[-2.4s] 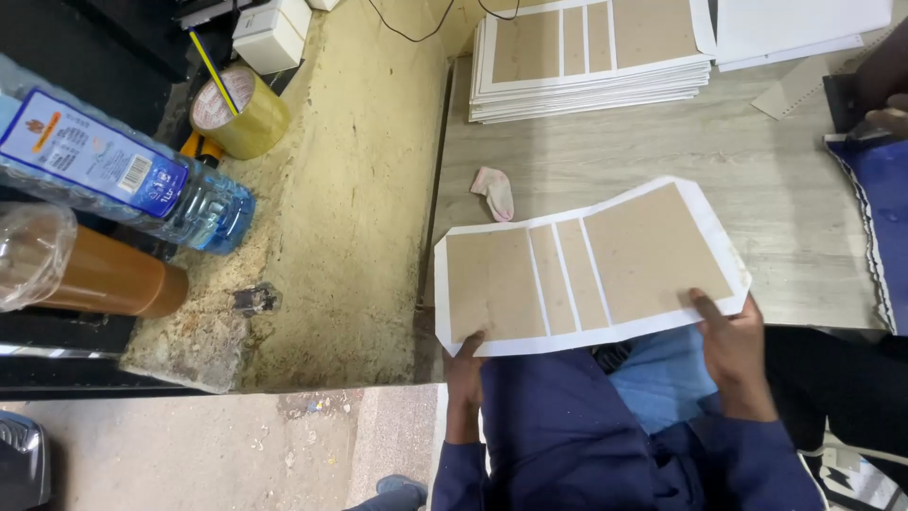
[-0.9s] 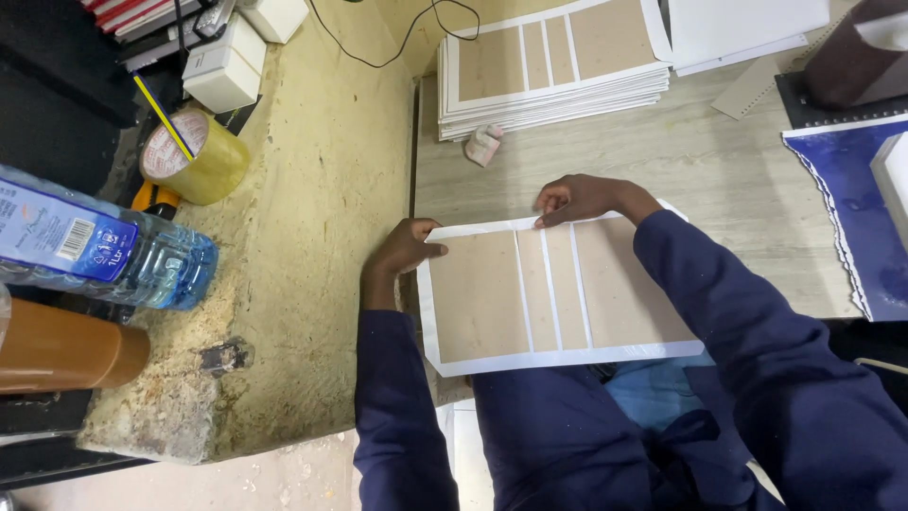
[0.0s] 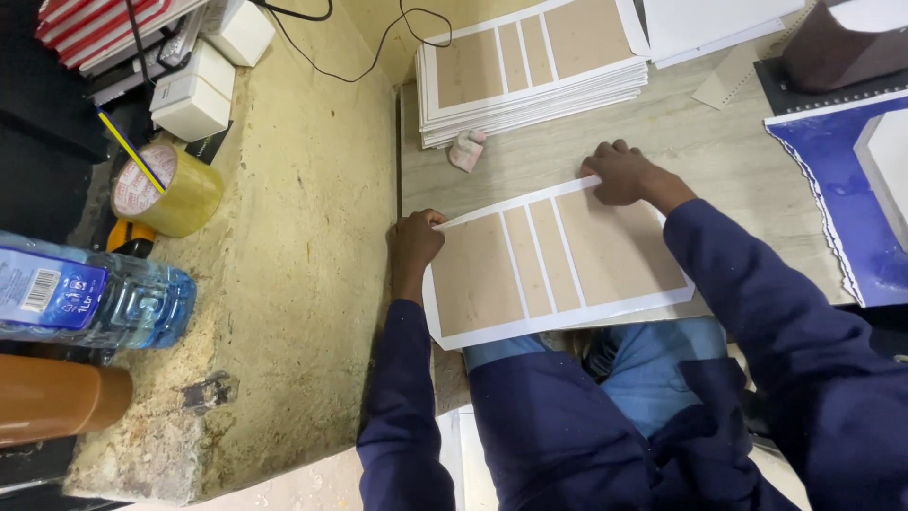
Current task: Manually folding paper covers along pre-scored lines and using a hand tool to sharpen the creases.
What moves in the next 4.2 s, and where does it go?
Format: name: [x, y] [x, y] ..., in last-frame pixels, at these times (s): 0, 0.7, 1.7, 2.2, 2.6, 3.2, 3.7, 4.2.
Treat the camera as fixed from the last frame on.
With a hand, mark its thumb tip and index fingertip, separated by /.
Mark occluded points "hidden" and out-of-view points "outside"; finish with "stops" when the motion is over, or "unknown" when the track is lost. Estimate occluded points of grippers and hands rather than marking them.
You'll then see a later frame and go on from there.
left hand: [439, 234]/[444, 222] [518, 208]/[516, 199] [529, 236]/[528, 203] [530, 228]/[538, 217] [514, 233]/[506, 212] [507, 234]/[498, 216] [497, 236]/[484, 226] [480, 243]/[475, 217]
right hand: [594, 191]/[585, 175] [529, 225]/[533, 198] [539, 224]/[539, 223] [544, 221]/[547, 200] [537, 226]/[551, 207] [532, 223]/[555, 197] [543, 225]/[551, 200] [553, 217]/[579, 204]

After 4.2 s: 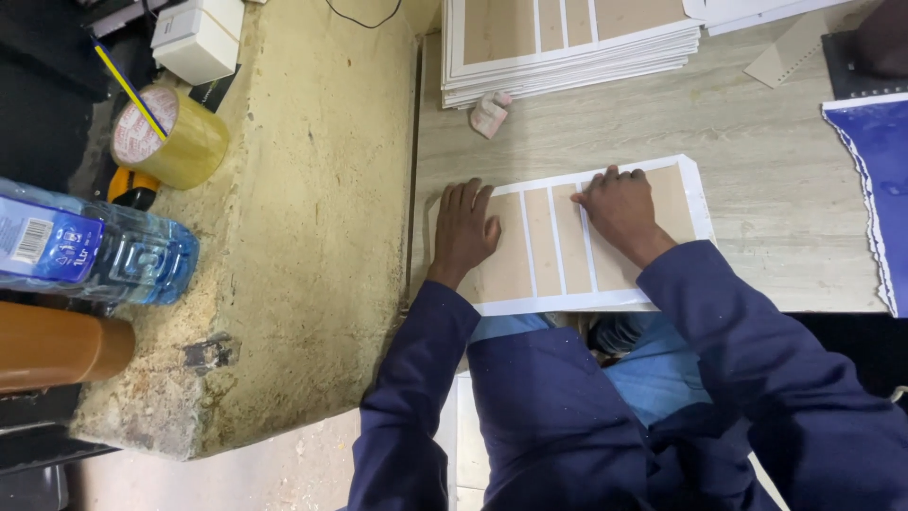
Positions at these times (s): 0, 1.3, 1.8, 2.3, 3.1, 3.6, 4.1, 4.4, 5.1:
white paper cover with brown cardboard panels: [563, 238] [561, 240] [560, 241] [564, 243] [562, 242] [561, 244] [550, 299] [550, 291] [564, 294]
small pink and white cloth: [490, 115] [490, 115] [512, 157] [653, 130] [573, 151] [666, 94] stops
left hand: [495, 216]/[491, 187] [494, 213]/[481, 204] [484, 211]/[467, 188] [485, 211]/[472, 193] [472, 212]/[473, 202] [554, 346]/[563, 337] [482, 287]/[467, 292] [489, 315]/[470, 321] [505, 281]/[506, 257]
right hand: [574, 194]/[603, 182] [504, 223]/[514, 220] [512, 188]/[517, 181] [646, 163]/[653, 161] [571, 181]/[580, 178] [636, 154]/[634, 126] [561, 227]/[557, 221] [582, 237]/[583, 202] [542, 193]/[495, 114]

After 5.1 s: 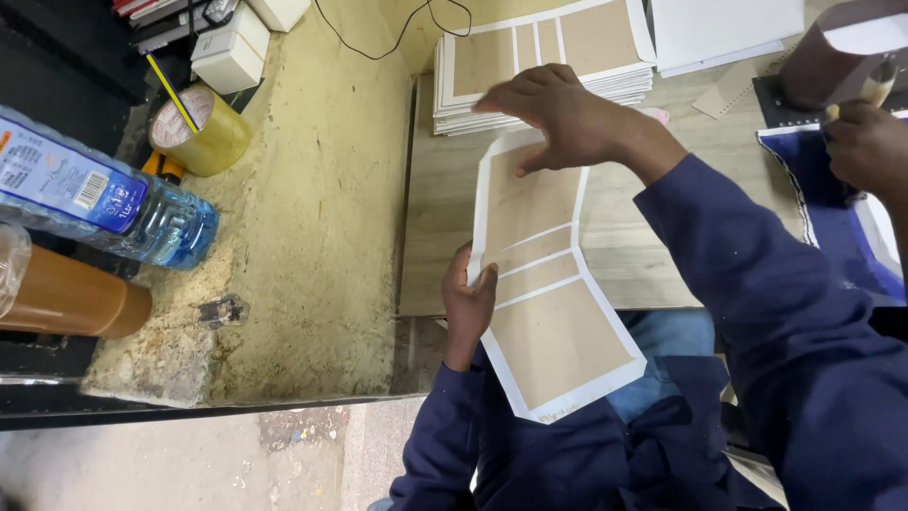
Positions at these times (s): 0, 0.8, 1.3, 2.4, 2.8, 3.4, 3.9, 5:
white paper cover with brown cardboard panels: [542, 274] [567, 235] [543, 236] stops
left hand: [489, 266]/[490, 245] [452, 272]/[445, 274] [455, 204]/[457, 200] [524, 214]/[523, 210] [536, 215]/[539, 187] [525, 204]/[527, 185] [504, 210]/[503, 202] [469, 207]/[470, 201]
right hand: [519, 179]/[478, 111] [652, 125]/[640, 123] [627, 189]/[617, 168] [536, 216]/[544, 207] [541, 206]/[544, 211] [544, 208]/[556, 195] [538, 211]/[563, 176] [546, 208]/[585, 194]

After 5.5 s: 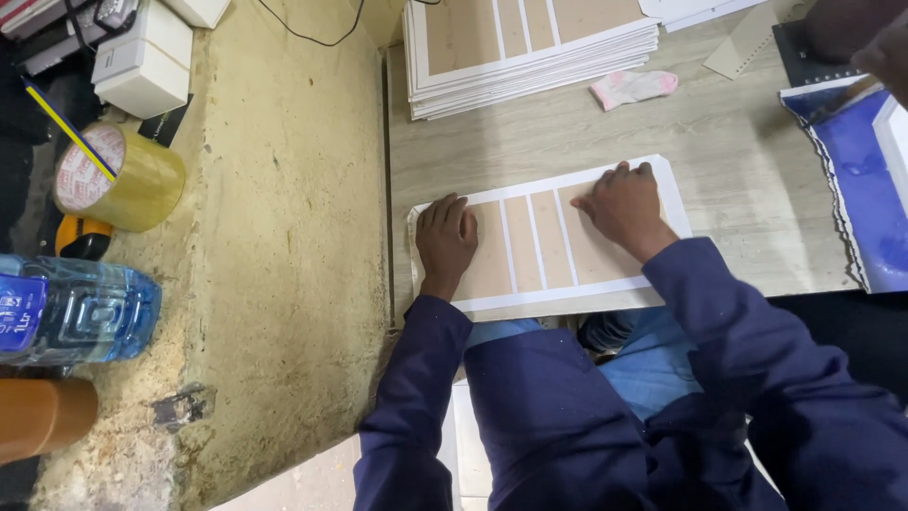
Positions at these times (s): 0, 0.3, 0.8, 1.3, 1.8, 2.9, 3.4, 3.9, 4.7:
white paper cover with brown cardboard panels: [548, 240] [543, 239] [546, 240] [543, 243] [544, 243] [549, 247] [539, 295] [553, 291] [553, 294]
small pink and white cloth: [633, 88] [628, 81] [561, 172] [535, 168] [489, 178] [514, 115] stops
left hand: [467, 211]/[463, 198] [469, 209]/[467, 192] [468, 213]/[468, 206] [467, 215]/[460, 191] [459, 220]/[460, 205] [484, 327]/[483, 339] [483, 266]/[460, 236] [449, 191]/[459, 180] [464, 199]/[458, 193]
right hand: [576, 200]/[610, 183] [605, 110]/[593, 93] [557, 188]/[555, 183] [531, 179]/[534, 175] [485, 189]/[488, 188] [537, 196]/[536, 190] [567, 203]/[560, 208] [590, 154]/[577, 154] [594, 156]/[598, 150]

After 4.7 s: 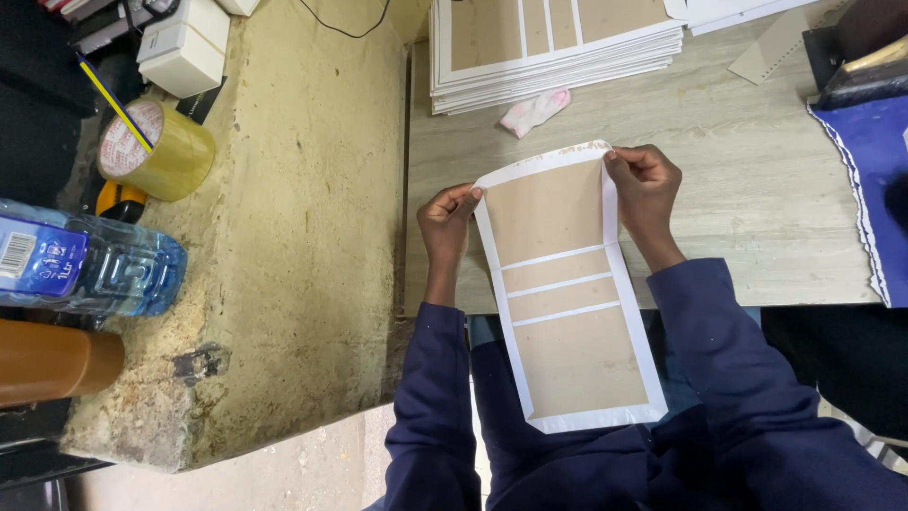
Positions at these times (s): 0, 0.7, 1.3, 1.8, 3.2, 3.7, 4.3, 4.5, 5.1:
small pink and white cloth: [535, 111] [535, 111] [535, 111] [535, 111] [535, 111] [535, 111] [535, 111] [535, 111] [511, 168]
left hand: [479, 190]/[474, 185] [481, 202]/[474, 188] [467, 210]/[476, 204] [472, 205]/[484, 202] [500, 224]/[502, 201] [512, 211]/[508, 176] [508, 211]/[515, 198] [508, 210]/[502, 189] [505, 210]/[507, 197]
right hand: [610, 153]/[615, 148] [608, 158]/[612, 169] [604, 161]/[606, 169] [605, 172]/[594, 177] [513, 213]/[512, 177] [523, 205]/[546, 183] [535, 201]/[570, 176] [538, 213]/[530, 201] [516, 191]/[518, 181]

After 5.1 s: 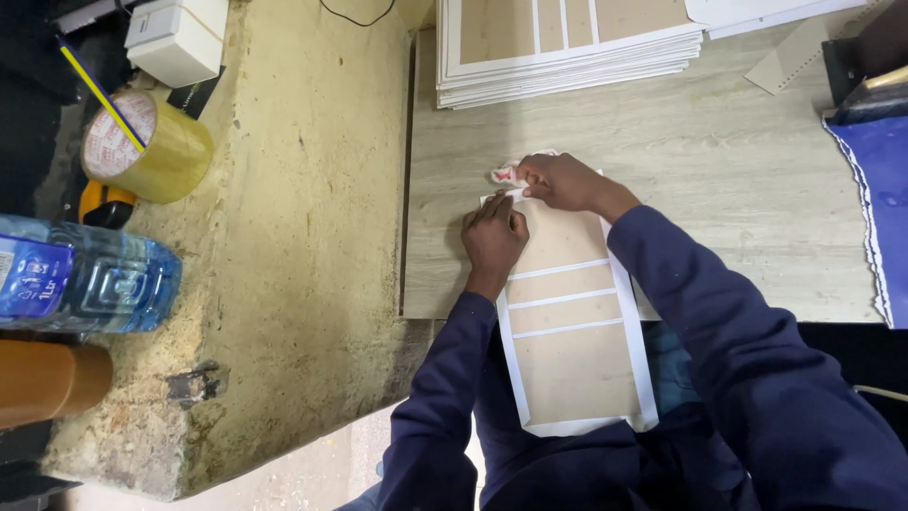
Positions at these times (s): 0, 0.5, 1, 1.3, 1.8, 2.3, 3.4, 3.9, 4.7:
small pink and white cloth: [518, 169] [522, 188] [622, 107] [618, 97] stops
left hand: [510, 213]/[513, 199] [506, 215]/[507, 205] [490, 206]/[499, 197] [455, 204]/[463, 194] [456, 203]/[462, 196] [468, 198]/[478, 185] [482, 196]/[484, 191] [488, 192]/[490, 189] [499, 186]/[499, 190]
right hand: [522, 192]/[524, 182] [512, 197]/[521, 189] [637, 138]/[636, 93] [531, 388]/[490, 404] [612, 283]/[591, 292] [618, 208]/[617, 195] [623, 163]/[617, 166] [619, 170]/[613, 176] [631, 170]/[622, 175]

